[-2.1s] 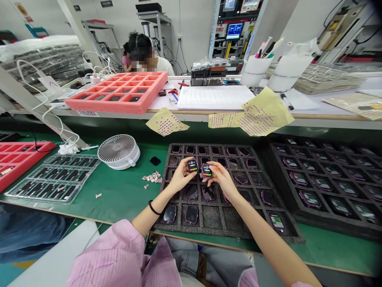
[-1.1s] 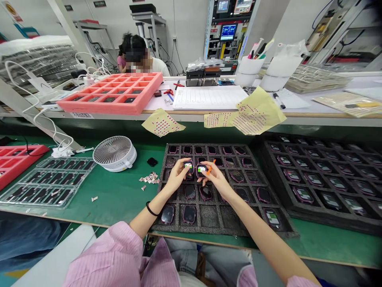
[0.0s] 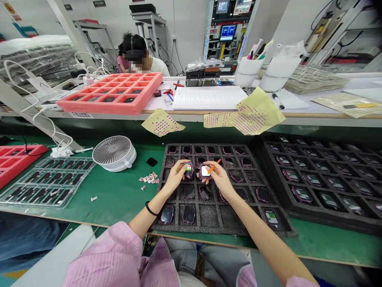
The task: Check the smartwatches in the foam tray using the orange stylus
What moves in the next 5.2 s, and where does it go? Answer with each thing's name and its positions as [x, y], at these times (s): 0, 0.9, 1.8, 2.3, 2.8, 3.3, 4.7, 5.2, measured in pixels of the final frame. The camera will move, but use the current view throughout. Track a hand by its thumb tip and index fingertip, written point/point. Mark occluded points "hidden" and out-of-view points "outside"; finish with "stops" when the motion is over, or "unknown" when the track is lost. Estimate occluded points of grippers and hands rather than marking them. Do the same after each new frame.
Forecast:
left hand: [189, 165]/[190, 162] [190, 167]/[190, 159] [192, 168]/[188, 159] [191, 165]/[189, 163] [190, 166]/[188, 155] [190, 164]/[190, 162] [191, 165]/[190, 162] [196, 174]/[189, 157]

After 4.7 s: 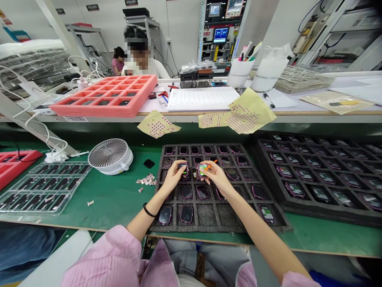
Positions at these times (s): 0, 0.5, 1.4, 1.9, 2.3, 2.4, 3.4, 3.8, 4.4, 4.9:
orange stylus: [210, 165] [210, 165] [210, 186] [211, 202] [219, 246] [219, 250] [250, 223] [250, 220] [251, 222] [248, 223]
purple smartwatch: [183, 169] [184, 166] [193, 175] [197, 202] [200, 237] [200, 240] [207, 219] stops
purple smartwatch: [202, 170] [199, 169] [201, 174] [206, 209] [212, 263] [213, 267] [215, 221] stops
left hand: [187, 166]/[186, 163] [192, 174]/[185, 157] [196, 182]/[197, 167] [205, 211]/[206, 194] [209, 247]/[215, 229] [208, 249]/[215, 234] [215, 229]/[216, 210] stops
right hand: [200, 170]/[201, 164] [200, 171]/[198, 162] [199, 169]/[196, 166] [204, 207]/[197, 195] [212, 253]/[202, 226] [211, 258]/[201, 228] [244, 214]/[230, 222] [246, 211]/[234, 222] [244, 213]/[232, 224] [239, 213]/[230, 225]

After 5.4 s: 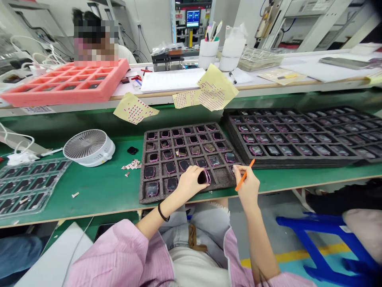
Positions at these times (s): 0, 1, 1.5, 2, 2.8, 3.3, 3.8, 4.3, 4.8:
orange stylus: [245, 175] [242, 166] [223, 172] [221, 180] [230, 176] [236, 181] [232, 187] [233, 185] [236, 185]
purple smartwatch: [238, 171] [236, 170] [211, 176] [205, 177] [192, 169] [189, 168] [191, 171] [195, 173] [197, 175]
left hand: [206, 185]/[204, 171] [199, 188]/[202, 180] [206, 182]/[211, 170] [208, 187]/[206, 167] [199, 180]/[193, 162] [198, 172]/[193, 160] [198, 174]/[195, 162] [203, 179]/[198, 161] [205, 182]/[200, 163]
right hand: [235, 169]/[236, 172] [237, 161]/[241, 168] [212, 166]/[218, 173] [207, 176]/[217, 177] [218, 169]/[220, 177] [231, 169]/[218, 180] [227, 176]/[216, 184] [231, 174]/[219, 181] [235, 173]/[220, 180]

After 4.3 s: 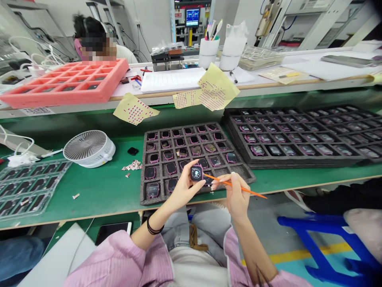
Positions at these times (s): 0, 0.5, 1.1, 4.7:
orange stylus: [235, 186] [238, 185] [242, 187] [172, 189]
purple smartwatch: [196, 173] [198, 175] [201, 178] [222, 176]
left hand: [204, 179]/[199, 161] [206, 182]/[201, 163] [209, 188]/[202, 164] [169, 197]/[176, 193]
right hand: [233, 174]/[221, 182] [237, 173]/[222, 181] [242, 174]/[226, 181] [170, 179]/[159, 168]

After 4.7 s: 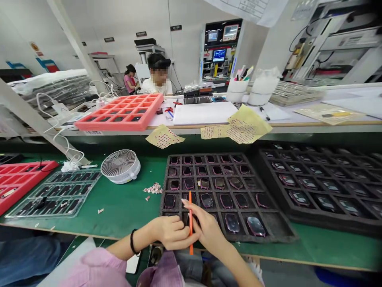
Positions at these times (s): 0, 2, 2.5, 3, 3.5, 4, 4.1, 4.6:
orange stylus: [191, 222] hidden hidden [136, 185] stops
stack of purple smartwatches: hidden [194, 153] [201, 156] [214, 158] [199, 169] [179, 184] [180, 184] [179, 181]
left hand: [191, 238]/[199, 235] [195, 160]/[199, 154] [201, 160]/[206, 156] [210, 162]/[215, 159] [200, 188]/[204, 170] [155, 184]/[155, 185] [156, 186]/[156, 186] [165, 178]/[169, 181]

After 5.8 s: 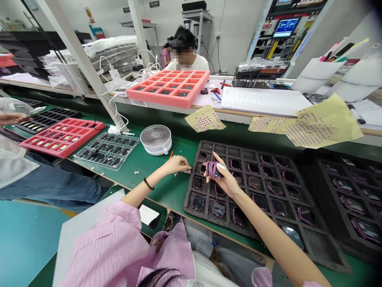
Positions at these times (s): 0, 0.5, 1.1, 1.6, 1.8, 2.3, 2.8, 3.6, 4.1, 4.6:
stack of purple smartwatches: [213, 169] [214, 168] [218, 168] [219, 168] [223, 166] [221, 166] [218, 167] [221, 168] [226, 165] [229, 165]
left hand: [193, 170]/[190, 171] [188, 168]/[186, 169] [211, 166]/[211, 162] [215, 164]/[214, 164] [218, 171]/[220, 160] [192, 166]/[194, 164] [188, 169]/[189, 170] [218, 164]/[216, 161] [221, 171]/[220, 159] [223, 173]/[223, 158]
right hand: [216, 166]/[212, 152] [219, 163]/[214, 153] [220, 164]/[219, 151] [220, 165]/[221, 152] [226, 163]/[227, 151] [224, 162]/[226, 150] [221, 163]/[223, 151] [222, 164]/[227, 152] unknown

